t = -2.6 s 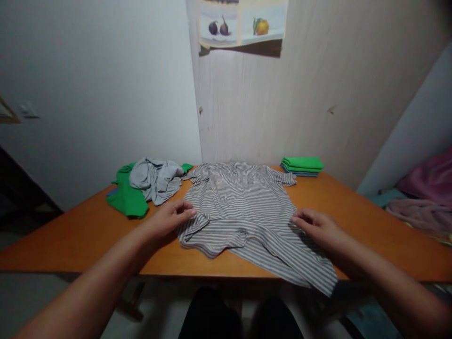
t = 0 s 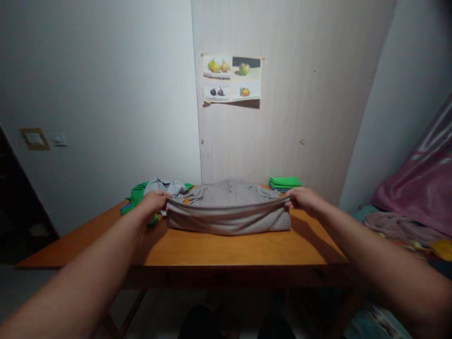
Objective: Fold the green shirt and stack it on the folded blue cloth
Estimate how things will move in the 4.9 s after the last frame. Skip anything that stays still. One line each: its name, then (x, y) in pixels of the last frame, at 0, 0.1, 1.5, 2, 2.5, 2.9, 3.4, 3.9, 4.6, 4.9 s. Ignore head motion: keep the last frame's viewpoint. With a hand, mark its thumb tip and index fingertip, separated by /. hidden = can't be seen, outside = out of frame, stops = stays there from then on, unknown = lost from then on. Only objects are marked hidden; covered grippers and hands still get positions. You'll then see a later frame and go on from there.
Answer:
grey striped polo shirt: (230, 205) (234, 182) (233, 215) (232, 218) (232, 215) (232, 219) (233, 220) (231, 220) (232, 223) (232, 224)
left hand: (170, 198)/(172, 196) (170, 169)/(172, 165) (163, 236)/(165, 237) unknown
right hand: (290, 194)/(290, 192) (295, 165)/(295, 161) (307, 236)/(305, 238) (309, 240)/(308, 243) (310, 234)/(311, 238) (315, 247)/(313, 248) (300, 241)/(296, 238) (268, 266)/(269, 255) (274, 269)/(277, 269) (277, 224)/(275, 228)

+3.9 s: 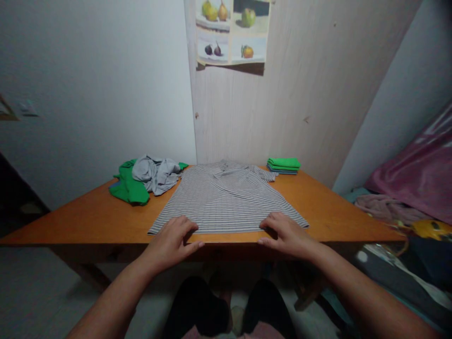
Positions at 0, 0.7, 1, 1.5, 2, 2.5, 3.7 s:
left hand: (201, 243)/(197, 234) (193, 246)/(190, 246) (188, 209)/(187, 212) (190, 214)/(180, 204) (189, 222)/(187, 216) (182, 240)/(183, 227) (174, 222)/(175, 225)
right hand: (261, 241)/(263, 231) (267, 244)/(270, 244) (273, 202)/(270, 206) (269, 205)/(275, 198) (276, 212)/(275, 204) (282, 245)/(278, 220) (241, 240)/(241, 225)

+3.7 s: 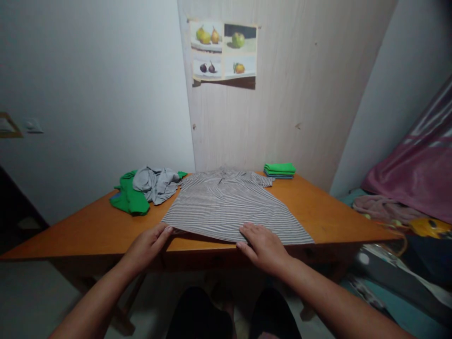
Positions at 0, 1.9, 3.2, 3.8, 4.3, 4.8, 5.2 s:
grey striped polo shirt: (226, 204) (228, 229) (227, 217) (229, 220) (231, 219) (235, 212) (231, 211)
left hand: (174, 230)/(175, 234) (167, 294)/(151, 304) (203, 218)/(197, 208) (198, 210)/(192, 203) (213, 198)/(211, 197) (212, 179)/(213, 181) (217, 170)/(217, 175)

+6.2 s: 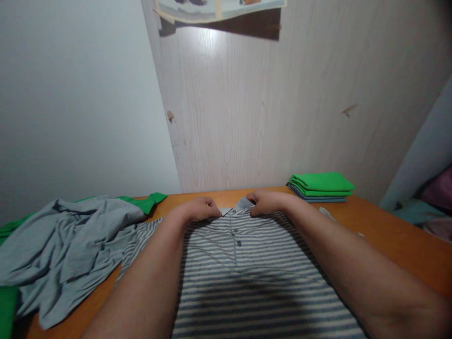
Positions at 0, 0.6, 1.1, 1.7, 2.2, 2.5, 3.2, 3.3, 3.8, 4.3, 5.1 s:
left hand: (218, 215)/(214, 214) (224, 205)/(214, 212) (218, 215)/(213, 218) (208, 189)/(209, 189) (209, 193)/(209, 189) (220, 205)/(221, 205) (226, 211)/(222, 202) (223, 206)/(220, 202) (231, 210)/(228, 209) (229, 210)/(228, 207) (234, 212)/(237, 212)
right hand: (254, 215)/(248, 213) (239, 201)/(251, 207) (250, 214)/(257, 214) (252, 188)/(253, 192) (252, 186)/(251, 183) (247, 198)/(247, 201) (242, 206)/(245, 198) (243, 200)/(246, 198) (234, 209)/(237, 204) (234, 209)/(237, 202) (244, 193)/(242, 197)

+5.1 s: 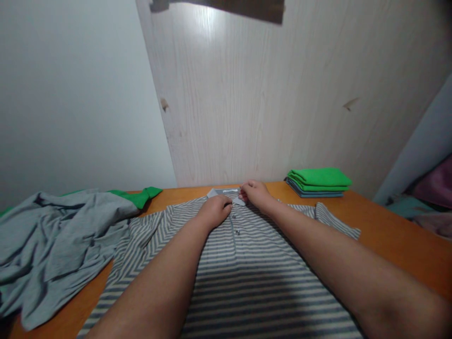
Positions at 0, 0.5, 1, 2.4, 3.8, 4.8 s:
left hand: (232, 207)/(234, 207) (240, 210)/(245, 205) (240, 212)/(242, 206) (239, 210)/(240, 202) (240, 209)/(240, 202) (240, 210)/(241, 206)
right hand: (242, 188)/(240, 192) (244, 190)/(243, 189) (257, 182)/(257, 182) (311, 208)/(324, 211) (340, 199)/(338, 205) (321, 244)/(324, 247)

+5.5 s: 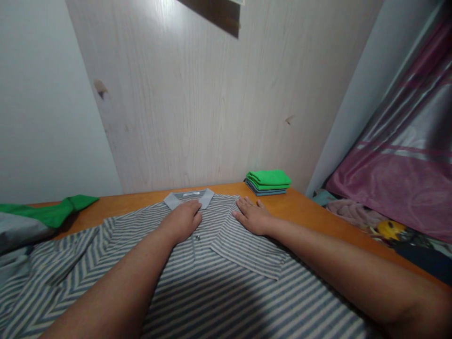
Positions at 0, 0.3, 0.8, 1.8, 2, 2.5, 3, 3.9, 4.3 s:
grey striped polo shirt: (201, 281) (201, 282) (201, 286) (202, 287) (200, 287) (198, 287) (197, 288) (192, 298) (199, 296)
left hand: (202, 216)/(203, 210) (202, 215)/(203, 210) (202, 215)/(204, 209) (201, 217)/(208, 208) (198, 210)/(202, 205) (183, 209)/(179, 209) (175, 201)/(179, 202) unknown
right hand: (232, 213)/(236, 202) (232, 216)/(236, 204) (223, 212)/(228, 199) (200, 201)/(203, 197) (199, 205)/(204, 197) (199, 204)/(204, 196) (176, 210)/(177, 200) (164, 221)/(173, 207) (165, 222)/(174, 207)

